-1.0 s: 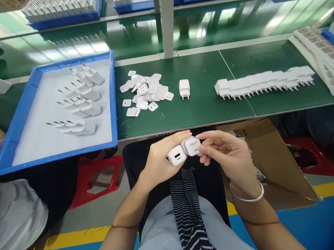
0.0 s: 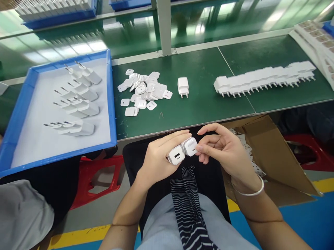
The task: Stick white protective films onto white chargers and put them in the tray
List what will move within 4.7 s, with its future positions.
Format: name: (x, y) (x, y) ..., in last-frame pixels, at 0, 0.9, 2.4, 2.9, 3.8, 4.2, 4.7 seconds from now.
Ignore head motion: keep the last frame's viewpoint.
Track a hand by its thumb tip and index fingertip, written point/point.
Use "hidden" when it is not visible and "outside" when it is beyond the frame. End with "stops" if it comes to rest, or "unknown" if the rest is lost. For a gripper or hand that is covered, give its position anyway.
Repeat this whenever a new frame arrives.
pair of white chargers: (183, 151) (182, 149) (156, 145) (162, 141) (173, 141) stops
white protective film: (190, 147) (189, 144) (161, 139) (169, 136) (180, 132) stops
white protective film: (168, 94) (168, 94) (170, 95) (173, 125) (170, 147) (167, 146) (167, 146)
left hand: (182, 151)/(192, 138) (183, 149)/(191, 137) (168, 152)/(159, 127) (175, 149)/(171, 129) (184, 146)/(175, 119) (182, 145)/(178, 124) (181, 144)/(177, 122)
right hand: (194, 149)/(199, 136) (189, 146)/(199, 141) (170, 102)/(170, 96) (179, 130)/(170, 122) (179, 149)/(177, 139) (177, 148)/(176, 141) (175, 148)/(175, 140)

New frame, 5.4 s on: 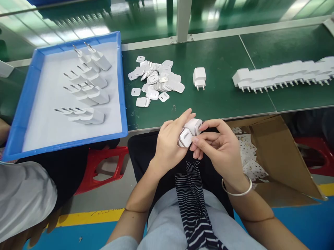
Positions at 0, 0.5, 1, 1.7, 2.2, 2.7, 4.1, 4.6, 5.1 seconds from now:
pair of white chargers: (189, 133) (193, 133) (193, 132) (192, 129) (192, 129) (193, 130) (195, 130) (194, 130) (196, 133)
left hand: (197, 137)/(197, 112) (205, 141)/(195, 113) (199, 138)/(199, 115) (196, 133)/(192, 109) (200, 134)/(194, 109) (194, 133)/(194, 110) (198, 134)/(197, 112) (199, 135)/(195, 110) (194, 138)/(188, 110)
right hand: (192, 137)/(202, 133) (191, 147)/(195, 137) (187, 146)/(189, 131) (188, 145)/(190, 131) (189, 144)/(191, 133) (188, 144)/(190, 130) (189, 142)/(190, 132) (188, 143)/(190, 133) (185, 145)/(189, 136)

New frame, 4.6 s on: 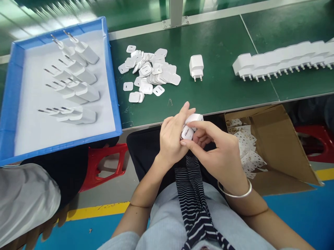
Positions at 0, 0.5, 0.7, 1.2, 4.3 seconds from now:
pair of white chargers: (191, 126) (192, 131) (191, 131) (192, 131) (83, 126)
left hand: (196, 131)/(191, 104) (190, 135)/(183, 105) (190, 136)/(182, 106) (200, 136)/(184, 103) (151, 110)/(152, 88)
right hand: (185, 140)/(187, 129) (182, 143)/(186, 132) (180, 143)/(183, 132) (179, 143)/(185, 130) unknown

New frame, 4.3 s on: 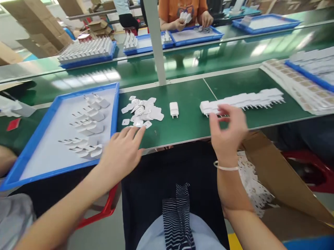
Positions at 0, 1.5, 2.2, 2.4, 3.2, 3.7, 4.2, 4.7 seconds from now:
white charger: (174, 109) (173, 124) (133, 173) (118, 180) (132, 170) (134, 164) (137, 164) (137, 164)
white charger: (205, 108) (183, 122) (149, 166) (132, 172) (146, 163) (147, 157) stops
left hand: (139, 142)/(142, 126) (163, 145)/(158, 121) (158, 185)/(157, 153) (140, 188)/(137, 154) (153, 172)/(150, 155) (154, 165)/(151, 150) stops

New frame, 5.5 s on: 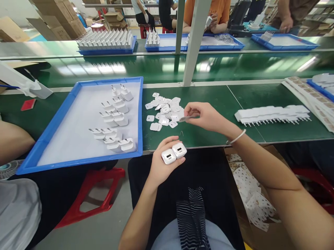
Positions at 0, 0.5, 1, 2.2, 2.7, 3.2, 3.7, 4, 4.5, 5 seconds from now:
white charger: (169, 156) (184, 154) (184, 151) (177, 155) (185, 160) (189, 161) stops
white charger: (180, 150) (198, 156) (197, 152) (191, 150) (199, 155) stops
white protective film: hidden hidden hidden (206, 140) (205, 143) (210, 153) (204, 156) stops
small stack of white films: (187, 118) (194, 140) (196, 137) (191, 137) (192, 140) (191, 142) stops
left hand: (187, 159)/(183, 145) (201, 172)/(203, 155) (202, 165)/(200, 149) (203, 169)/(199, 145) (206, 165)/(204, 147) (203, 161)/(205, 147) (199, 161)/(205, 147) stops
right hand: (187, 121)/(187, 120) (200, 141)/(195, 146) (201, 131)/(196, 136) (214, 144)/(207, 141) (207, 146)/(204, 141) (214, 153)/(211, 145) (207, 157)/(203, 149) (206, 158)/(203, 149) (207, 158)/(207, 151) (203, 158)/(209, 153)

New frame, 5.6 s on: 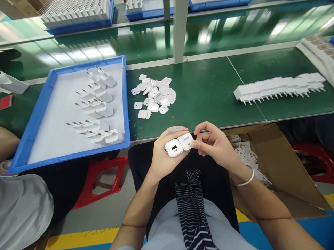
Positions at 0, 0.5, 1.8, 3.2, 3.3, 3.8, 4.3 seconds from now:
white charger: (174, 148) (175, 153) (181, 148) (181, 151) (181, 151) (181, 151) (178, 150)
white charger: (186, 142) (190, 149) (189, 137) (188, 139) (188, 139) (188, 139) (190, 145)
white protective film: (186, 142) (190, 149) (190, 137) (189, 138) (189, 138) (189, 139) (190, 145)
white protective film: hidden (183, 131) (182, 147) (181, 151) (181, 151) (181, 151) (178, 150)
left hand: (194, 149)/(192, 135) (193, 158)/(194, 142) (190, 144)/(192, 133) (187, 145)/(191, 133) (187, 145)/(191, 133) (186, 145)/(192, 134) (195, 149)/(195, 137)
right hand: (189, 144)/(196, 137) (187, 127)/(187, 133) (187, 145)/(193, 154) (181, 149)/(193, 156) (180, 150)/(194, 156) (180, 149)/(195, 156) (188, 148)/(200, 162)

